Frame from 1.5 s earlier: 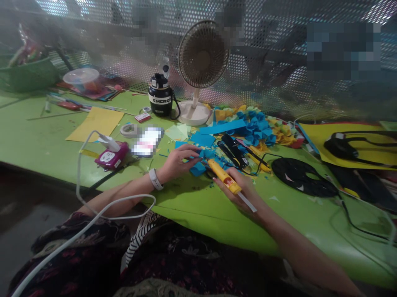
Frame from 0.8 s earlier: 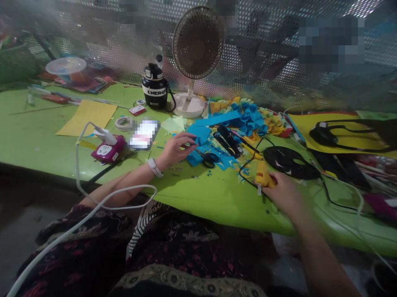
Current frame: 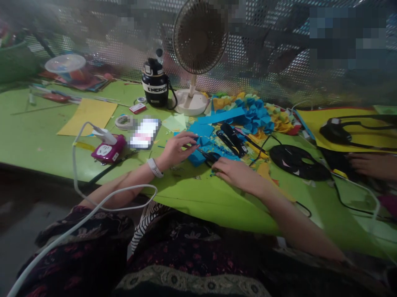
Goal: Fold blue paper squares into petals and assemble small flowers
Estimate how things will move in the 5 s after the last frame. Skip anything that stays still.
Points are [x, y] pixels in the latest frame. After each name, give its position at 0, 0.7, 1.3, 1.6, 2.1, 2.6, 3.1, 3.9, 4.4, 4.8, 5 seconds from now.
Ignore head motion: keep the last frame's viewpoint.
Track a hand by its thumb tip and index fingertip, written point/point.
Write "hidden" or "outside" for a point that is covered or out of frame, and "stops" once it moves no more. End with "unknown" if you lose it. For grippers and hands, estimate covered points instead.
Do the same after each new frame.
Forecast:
small blue paper flower: [200, 143] [204, 147] [210, 159] stops
left hand: [198, 146]/[196, 146] [201, 151]/[198, 151] [206, 163]/[201, 164] [206, 163]/[202, 165] [206, 163]/[201, 165] [205, 164]/[201, 164] stops
right hand: [216, 172]/[213, 172] [217, 162]/[213, 163] [221, 164]/[211, 161] [221, 163]/[212, 162] [221, 164]/[212, 162] [220, 163]/[213, 163] [220, 167]/[214, 159] [215, 164]/[213, 161] stops

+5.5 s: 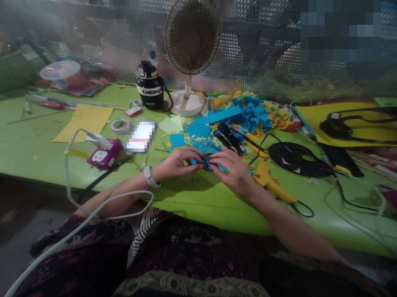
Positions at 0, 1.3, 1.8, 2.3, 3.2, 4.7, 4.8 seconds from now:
small blue paper flower: [206, 162] [209, 154] stops
left hand: [203, 167]/[202, 168] [200, 162]/[203, 160] [201, 165]/[205, 163] [197, 160]/[204, 158] [201, 159]/[200, 156] [201, 159]/[199, 158] [203, 161]/[200, 161]
right hand: [210, 164]/[207, 164] [217, 162]/[216, 157] [215, 167]/[210, 160] [220, 159]/[215, 156] [215, 158]/[209, 158] [217, 158]/[213, 157] [219, 156]/[213, 159]

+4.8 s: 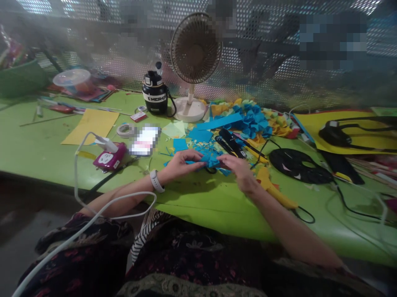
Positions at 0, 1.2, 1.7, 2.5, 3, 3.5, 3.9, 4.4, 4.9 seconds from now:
small blue paper flower: [211, 160] [210, 165] [210, 165] [210, 162] [209, 156] [211, 156] [211, 156] [223, 148] [256, 107]
left hand: [205, 165]/[202, 165] [207, 171]/[206, 171] [206, 171]/[206, 171] [206, 168]/[206, 167] [202, 162]/[202, 160] [200, 159]/[201, 157] [201, 159]/[203, 157] [197, 156]/[201, 155] [197, 155]/[201, 155]
right hand: [220, 161]/[215, 163] [215, 167]/[214, 167] [214, 166]/[214, 167] [215, 165]/[216, 167] [218, 163]/[216, 162] [224, 159]/[222, 155] [219, 159]/[219, 160] [226, 152]/[227, 153] [256, 98]/[264, 106]

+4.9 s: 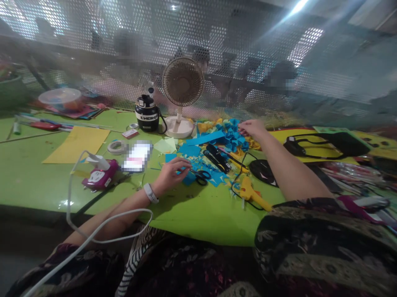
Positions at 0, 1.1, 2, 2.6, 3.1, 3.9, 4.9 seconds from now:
blue paper square: [189, 150] [186, 150] [182, 153] [190, 168] stops
left hand: [189, 169]/[192, 169] [172, 149]/[174, 145] [180, 147]/[182, 158] [186, 154]/[196, 167] [195, 176]/[196, 168] [195, 175]/[196, 170] [195, 174]/[194, 171]
right hand: [233, 120]/[240, 126] [192, 156]/[193, 152] [189, 159]/[188, 161] [196, 171]/[198, 173] [195, 172]/[200, 173] [195, 172]/[201, 173] [197, 170]/[203, 175]

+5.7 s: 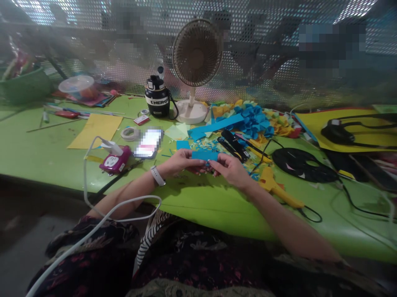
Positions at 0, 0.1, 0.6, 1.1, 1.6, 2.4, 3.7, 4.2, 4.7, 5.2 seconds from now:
blue paper square: [205, 155] [205, 156] [210, 154] [208, 153] [209, 156] [205, 158] [207, 157] [208, 157] [211, 160] [207, 163]
left hand: [207, 163]/[205, 164] [208, 166]/[205, 166] [205, 162]/[197, 163] [203, 159]/[195, 160] [202, 162]/[197, 163] [203, 154]/[197, 157] [209, 163]/[209, 164] [209, 163]/[207, 166] [209, 165]/[207, 168] [212, 172]/[206, 176]
right hand: [207, 162]/[215, 168] [206, 162]/[215, 169] [211, 160]/[213, 163] [213, 160]/[214, 164] [212, 161]/[221, 165] [214, 164]/[208, 156] [208, 161]/[213, 162] [208, 161]/[213, 162] [213, 156]/[217, 160] [209, 161]/[213, 165]

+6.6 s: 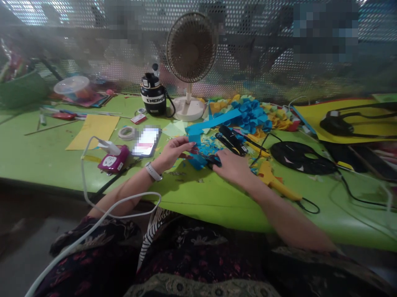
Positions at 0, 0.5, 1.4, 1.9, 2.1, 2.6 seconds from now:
black-handled scissors: [212, 160] [214, 164] [217, 154] [212, 159] stops
right hand: [215, 164]/[217, 159] [218, 170]/[221, 167] [209, 157]/[218, 155] [202, 167]/[212, 161] stops

